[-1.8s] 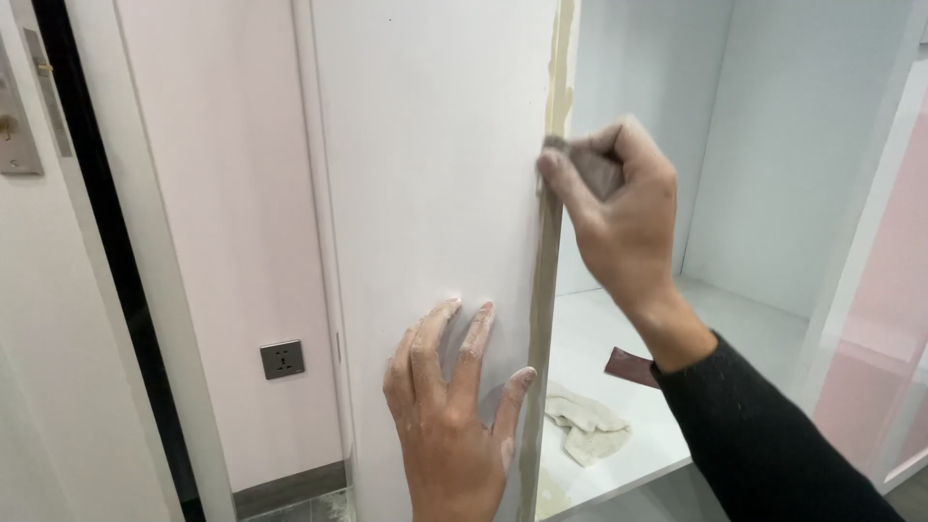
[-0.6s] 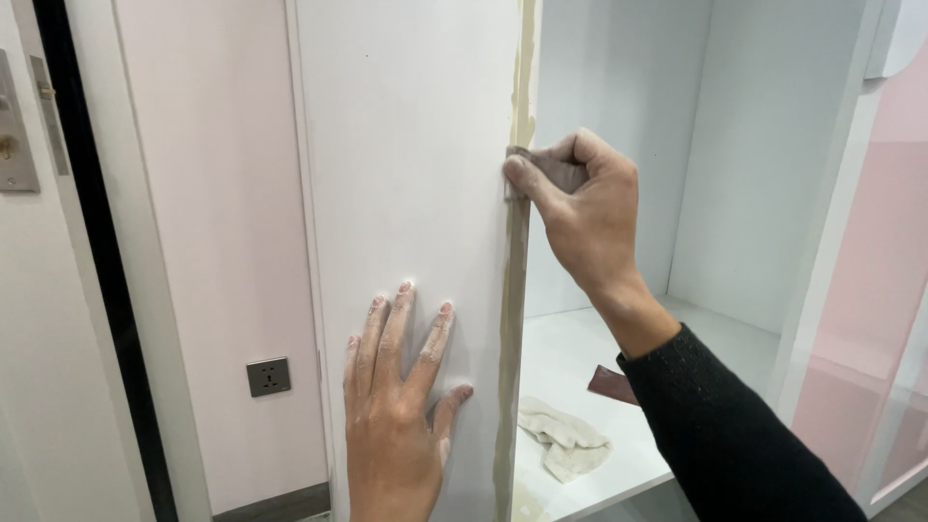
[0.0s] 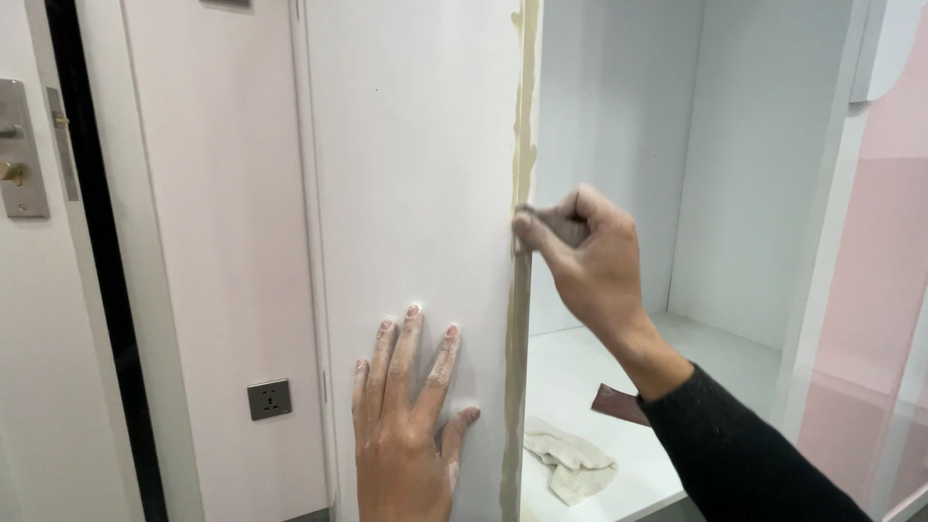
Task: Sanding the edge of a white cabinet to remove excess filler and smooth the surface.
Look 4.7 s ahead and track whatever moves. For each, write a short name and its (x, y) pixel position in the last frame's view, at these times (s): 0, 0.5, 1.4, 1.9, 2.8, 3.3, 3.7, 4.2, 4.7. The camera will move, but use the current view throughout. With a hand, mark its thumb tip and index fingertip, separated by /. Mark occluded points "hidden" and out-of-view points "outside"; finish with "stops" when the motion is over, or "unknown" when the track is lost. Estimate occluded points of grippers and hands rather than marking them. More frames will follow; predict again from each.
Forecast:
worn grey sandpaper piece: (551, 228) (550, 260) (553, 246) (557, 274) (541, 285) (543, 216) (582, 256) (563, 209) (558, 268)
right hand: (515, 219)/(556, 241) (512, 250)/(557, 276) (514, 240)/(535, 247) (521, 268)/(549, 279) (516, 279)/(547, 299) (524, 204)/(546, 227) (552, 251)/(576, 243) (519, 208)/(550, 224) (521, 272)/(573, 297)

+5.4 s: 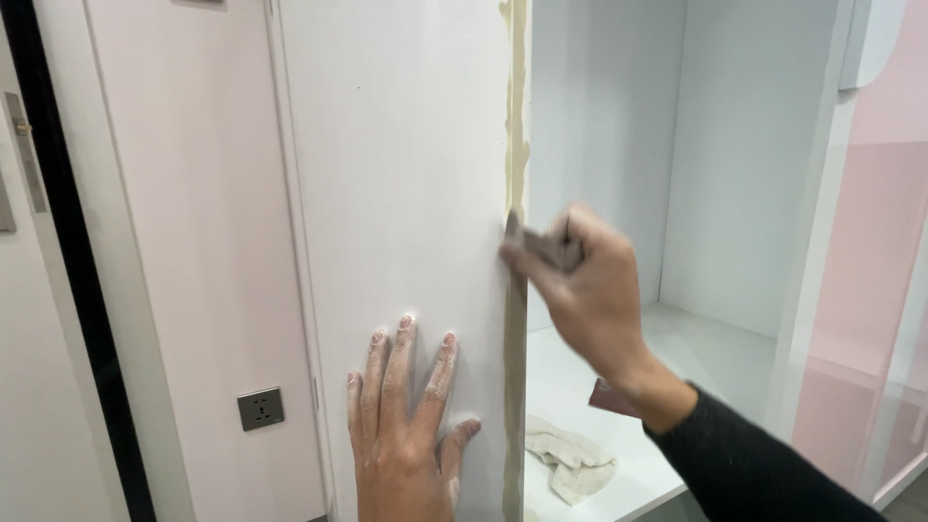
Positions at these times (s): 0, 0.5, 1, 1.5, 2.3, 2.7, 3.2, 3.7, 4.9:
worn grey sandpaper piece: (542, 246) (534, 263) (544, 153) (551, 102) (539, 344) (538, 374) (537, 309) (543, 306) (540, 352)
right hand: (504, 248)/(568, 270) (499, 272)/(569, 287) (505, 160)/(574, 186) (506, 118)/(566, 136) (505, 341)/(569, 370) (503, 377)/(563, 399) (502, 307)/(570, 342) (504, 297)/(574, 340) (500, 338)/(552, 386)

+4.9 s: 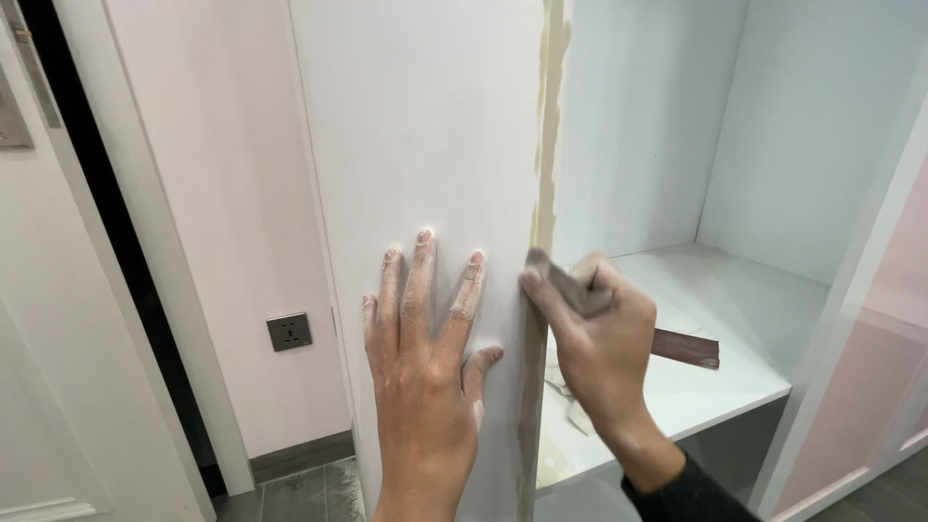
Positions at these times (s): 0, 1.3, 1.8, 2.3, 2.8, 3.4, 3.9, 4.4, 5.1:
worn grey sandpaper piece: (570, 286) (570, 302) (563, 351) (562, 335) (560, 274) (561, 349) (559, 339) (560, 194) (557, 297)
right hand: (528, 270)/(580, 321) (525, 298)/(577, 323) (528, 349)/(571, 373) (529, 329)/(572, 362) (524, 255)/(572, 295) (530, 334)/(583, 359) (518, 339)/(571, 339) (528, 195)/(602, 216) (529, 289)/(588, 304)

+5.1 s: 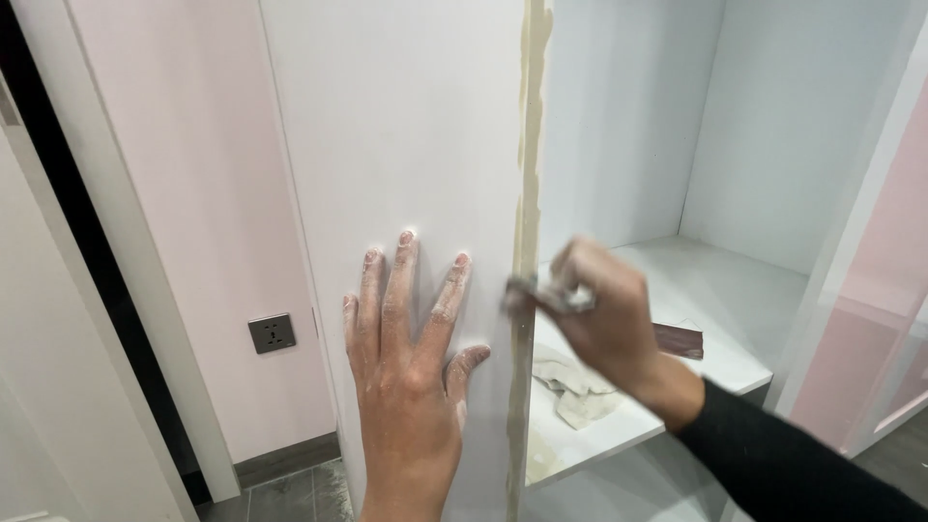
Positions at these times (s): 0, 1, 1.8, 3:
worn grey sandpaper piece: (545, 297) (561, 185) (671, 345) (646, 341)
left hand: (475, 348)/(464, 261) (499, 340)/(472, 266) (542, 396)/(533, 307) (502, 332)/(527, 226)
right hand: (516, 289)/(577, 304) (517, 188)/(594, 199) (651, 331)/(670, 354) (621, 326)/(645, 352)

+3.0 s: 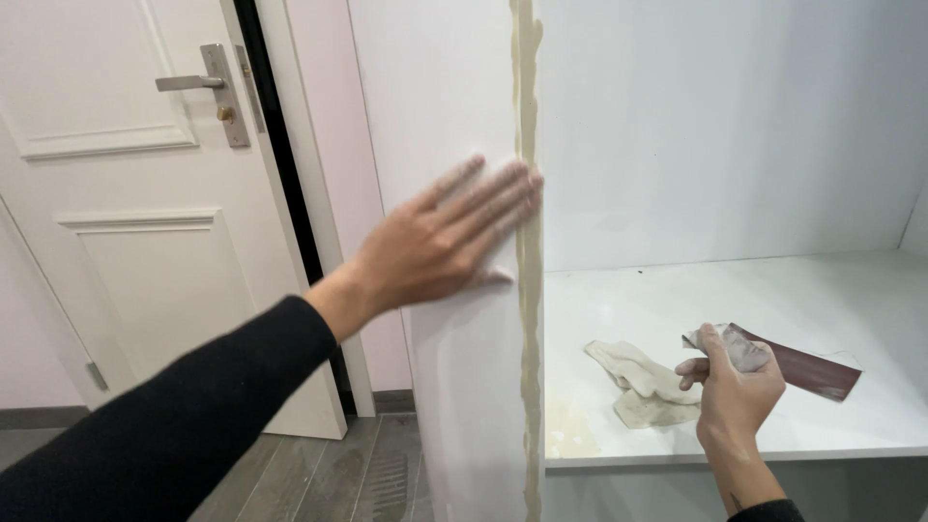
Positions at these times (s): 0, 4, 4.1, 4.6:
dark red sandpaper sheet: (802, 367) (584, 280) (585, 214) outside
left hand: (522, 293)/(545, 199) (405, 22)/outside (371, 62)/outside outside
right hand: (703, 326)/(727, 358) (626, 329)/(613, 344) (637, 260)/(611, 283) outside

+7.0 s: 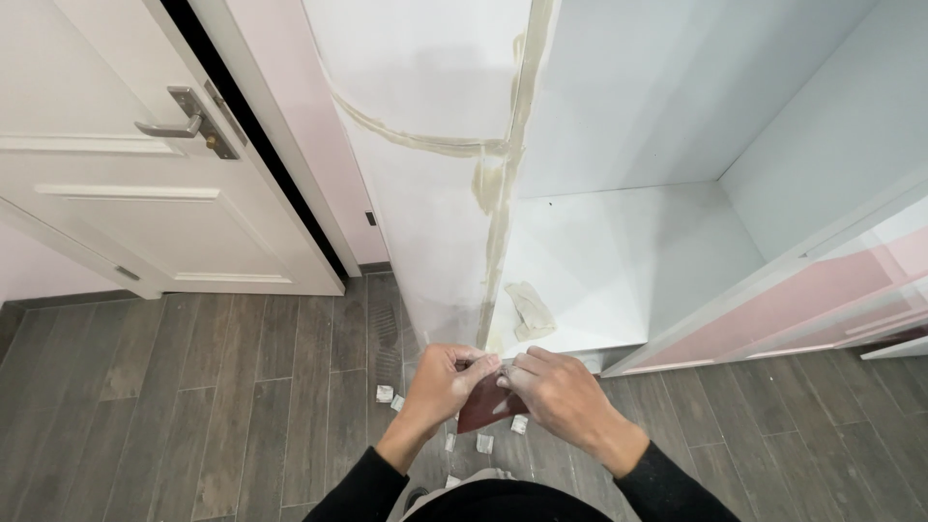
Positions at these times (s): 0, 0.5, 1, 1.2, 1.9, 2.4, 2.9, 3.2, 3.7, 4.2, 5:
dark red sandpaper sheet: (490, 403) (556, 427) (603, 327) (609, 315) stops
small red sandpaper strip with printed backing: hidden (272, 390) (387, 394) (448, 383) (480, 377) (430, 389) (454, 405) (541, 422) (518, 366) (505, 340) (556, 317)
left hand: (499, 359)/(499, 378) (264, 348)/(268, 365) (372, 360)/(373, 358) (431, 344)/(436, 345) (476, 410)/(477, 388) (394, 409)/(408, 375) (444, 405)/(448, 388) (516, 420)/(534, 402) (488, 378)/(529, 363) (475, 335)/(475, 332) (512, 253)/(447, 203)
right hand: (501, 379)/(520, 391) (557, 388)/(561, 386) (616, 333)/(616, 347) (569, 344)/(565, 356) (491, 373)/(479, 337) (434, 385)/(452, 394) (477, 408)/(460, 391) (534, 392)/(505, 426) (526, 366)/(510, 359) (488, 344)/(487, 333) (550, 308)/(547, 300)

